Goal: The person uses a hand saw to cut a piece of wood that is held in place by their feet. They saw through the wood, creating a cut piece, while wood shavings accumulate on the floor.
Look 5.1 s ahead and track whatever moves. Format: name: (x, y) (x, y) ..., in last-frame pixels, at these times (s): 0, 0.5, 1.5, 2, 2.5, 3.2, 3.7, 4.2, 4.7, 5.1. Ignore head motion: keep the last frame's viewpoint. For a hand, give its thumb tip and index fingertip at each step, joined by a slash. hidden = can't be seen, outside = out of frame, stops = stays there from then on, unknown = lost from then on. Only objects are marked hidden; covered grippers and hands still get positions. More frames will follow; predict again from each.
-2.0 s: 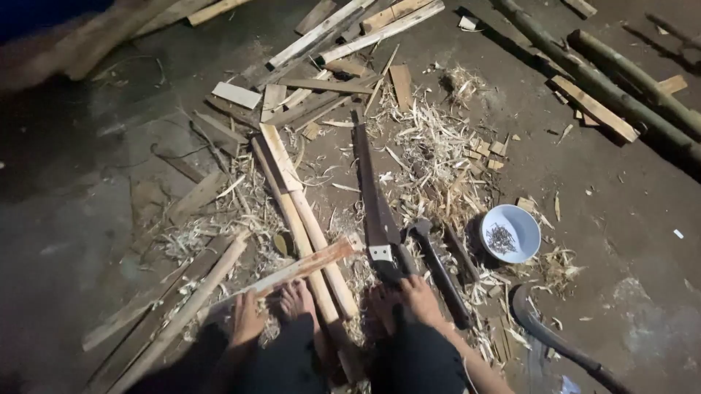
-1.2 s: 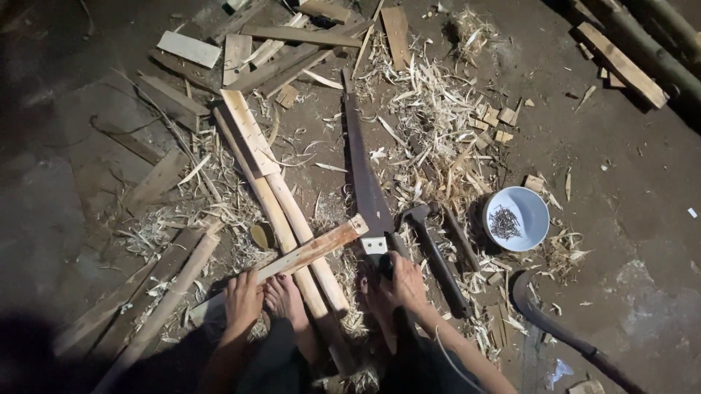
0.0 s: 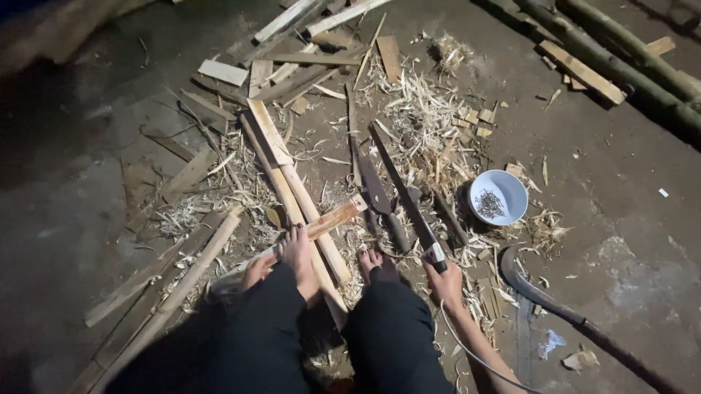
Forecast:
hand saw with black handle: (407, 202) (385, 221) (397, 248) (396, 243) (392, 230) (390, 230) (385, 240) (382, 250) (375, 240) (371, 249)
short wooden batten with reddish end: (290, 243) (291, 256) (317, 266) (322, 271) (315, 261) (313, 265) (319, 264) (314, 266) (304, 269) (306, 281)
left hand: (299, 224)/(297, 227) (341, 240)/(338, 216) (356, 258)/(353, 235) (371, 258)/(368, 232) (372, 235)/(366, 223) (376, 238)/(364, 225) (359, 230)/(353, 237) (348, 229)/(346, 236) (341, 226)/(339, 236) (336, 244)/(328, 241)
right hand: (423, 262)/(428, 274) (422, 296)/(428, 278) (419, 309)/(428, 292) (419, 298)/(426, 291) (417, 282)/(422, 274) (416, 285)/(423, 270) (419, 297)/(413, 277) (414, 303)/(411, 280) (408, 290)/(410, 275) (400, 297)/(404, 285)

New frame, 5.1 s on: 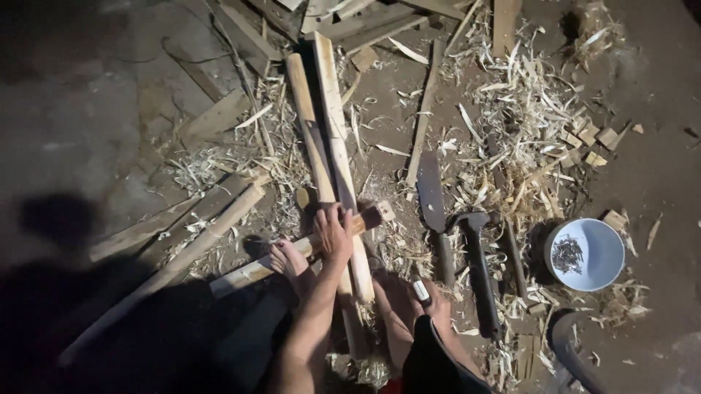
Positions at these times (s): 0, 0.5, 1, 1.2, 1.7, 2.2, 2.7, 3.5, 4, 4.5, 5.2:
hand saw with black handle: (391, 228) (385, 239) (419, 230) (421, 234) (445, 223) (483, 234) (473, 238) (436, 222) (412, 224) (399, 227) (393, 209)
short wooden batten with reddish end: (303, 248) (303, 258) (303, 258) (303, 258) (303, 258) (303, 258) (303, 258) (310, 254) (315, 265) (274, 237) (288, 247)
wooden pole with nailed flat board: (342, 170) (342, 170) (352, 167) (364, 169) (399, 175) (423, 184) (422, 187) (413, 186) stops
plain round wooden pole: (325, 192) (331, 201) (335, 184) (345, 182) (378, 183) (399, 184) (401, 190) (405, 177) stops
left hand: (350, 213)/(340, 205) (354, 213)/(328, 208) (351, 215)/(324, 186) (359, 214)/(334, 185) (387, 223)/(364, 183) (391, 231)/(378, 183) (385, 225)/(376, 195) (387, 237)/(376, 200) (379, 242)/(361, 200) (336, 229)/(334, 188) (360, 230)/(330, 188)
right hand: (413, 298)/(420, 283) (415, 317)/(417, 289) (442, 317)/(454, 296) (439, 316)/(450, 297) (454, 313)/(464, 301) (461, 327)/(472, 324) (459, 330)/(474, 320) (450, 313)/(462, 299) (441, 310)/(451, 291) (435, 312)/(439, 287) (421, 301)/(436, 273)

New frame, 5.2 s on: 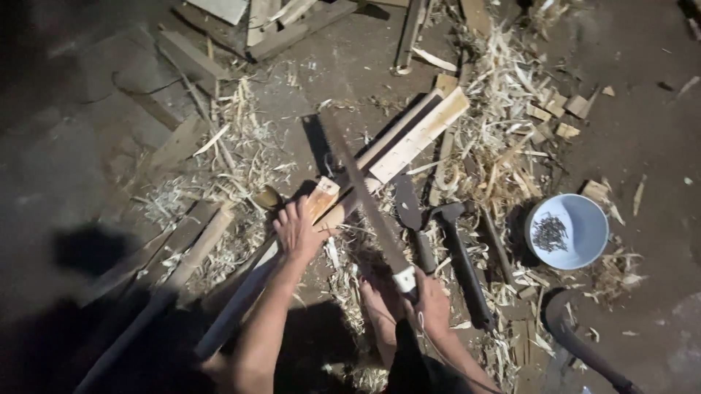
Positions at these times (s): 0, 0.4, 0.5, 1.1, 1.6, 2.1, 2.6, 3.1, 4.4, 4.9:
hand saw with black handle: (370, 208) (366, 207) (369, 212) (369, 212) (369, 212) (369, 212) (369, 212) (365, 218) (342, 238) (327, 222)
short wooden batten with reddish end: (268, 260) (275, 268) (276, 268) (276, 263) (278, 257) (274, 266) (267, 271) (260, 273) (264, 263) (252, 255)
broad-bladed machete knife: (413, 222) (413, 222) (413, 222) (431, 232) (474, 299) (505, 300) (493, 292) stops
left hand: (338, 234)/(301, 197) (333, 232)/(313, 207) (331, 230)/(314, 206) (331, 239)/(314, 201) (336, 244)/(315, 197) (333, 247)/(315, 202) (335, 249)/(311, 208) (330, 246)/(307, 205) (320, 239)/(304, 216) (308, 229)/(292, 210)
right hand: (406, 298)/(418, 268) (419, 289)/(424, 276) (432, 287)/(443, 279) (449, 290)/(464, 276) (503, 365)/(519, 355) (521, 364)/(530, 363) (424, 301)/(428, 273) (416, 300)/(435, 273) (385, 294)/(393, 277) (374, 284)/(378, 268)

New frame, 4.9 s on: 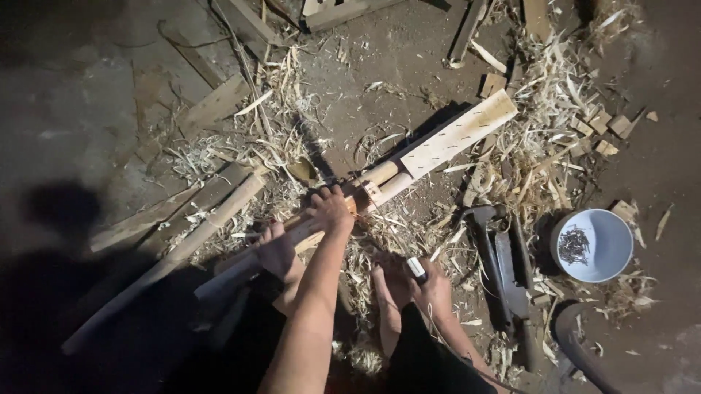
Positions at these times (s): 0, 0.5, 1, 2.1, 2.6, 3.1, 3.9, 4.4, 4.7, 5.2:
hand saw with black handle: (372, 213) (369, 200) (364, 192) (364, 188) (368, 198) (369, 196) (375, 210) (375, 207) (380, 219) (381, 218)
left hand: (350, 217)/(336, 195) (353, 225)/(339, 190) (354, 218)/(343, 192) (356, 207)/(344, 190) (333, 175)/(333, 186) (337, 180)/(336, 189) stops
right hand: (411, 282)/(417, 266) (406, 275)/(413, 263) (399, 264)/(405, 250) (394, 255)/(397, 239) (400, 267)/(406, 254) (403, 267)/(410, 251) (415, 285)/(421, 271) (411, 280)/(419, 267) (413, 292)/(422, 273) (413, 288)/(420, 271)

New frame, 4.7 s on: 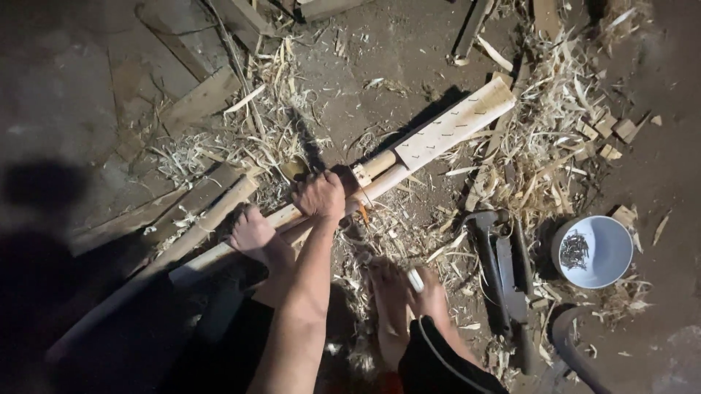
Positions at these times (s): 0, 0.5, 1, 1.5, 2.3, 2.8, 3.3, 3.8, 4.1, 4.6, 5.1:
hand saw with black handle: (372, 212) (374, 211) (372, 210) (372, 209) (361, 183) (371, 200) (367, 193) (368, 196) (375, 212) (372, 211) (376, 217)
right hand: (404, 289)/(415, 269) (404, 285)/(413, 267) (406, 286)/(416, 268) (404, 282)/(412, 267) (398, 259)/(399, 243) (405, 270)/(415, 249) (406, 263)/(411, 242) (402, 268)/(409, 249) (411, 288)/(417, 266) stops

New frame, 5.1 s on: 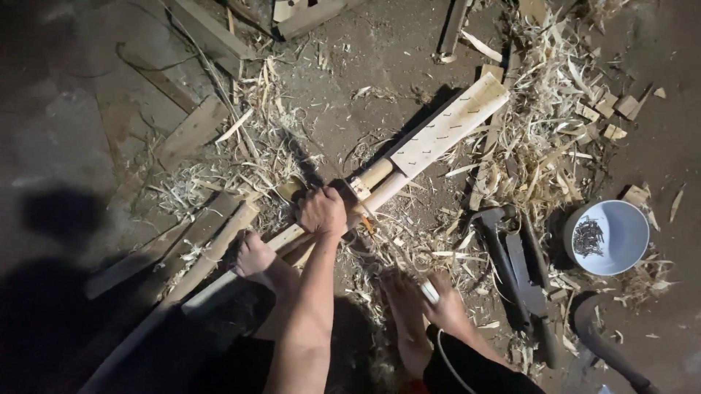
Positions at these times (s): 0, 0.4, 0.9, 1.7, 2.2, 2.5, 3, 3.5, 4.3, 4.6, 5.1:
hand saw with black handle: (379, 230) (361, 203) (361, 205) (365, 213) (365, 213) (365, 215) (366, 214) (367, 212) (357, 196) (371, 217) (372, 219)
right hand: (425, 299)/(426, 276) (405, 266)/(410, 252) (406, 271)/(408, 255) (415, 289)/(419, 268) (413, 288)/(416, 267) (411, 289)/(415, 266) (415, 290)/(419, 265) (418, 291)/(421, 265) (403, 266)/(406, 248) (421, 292)/(425, 270) (424, 297)/(426, 272)

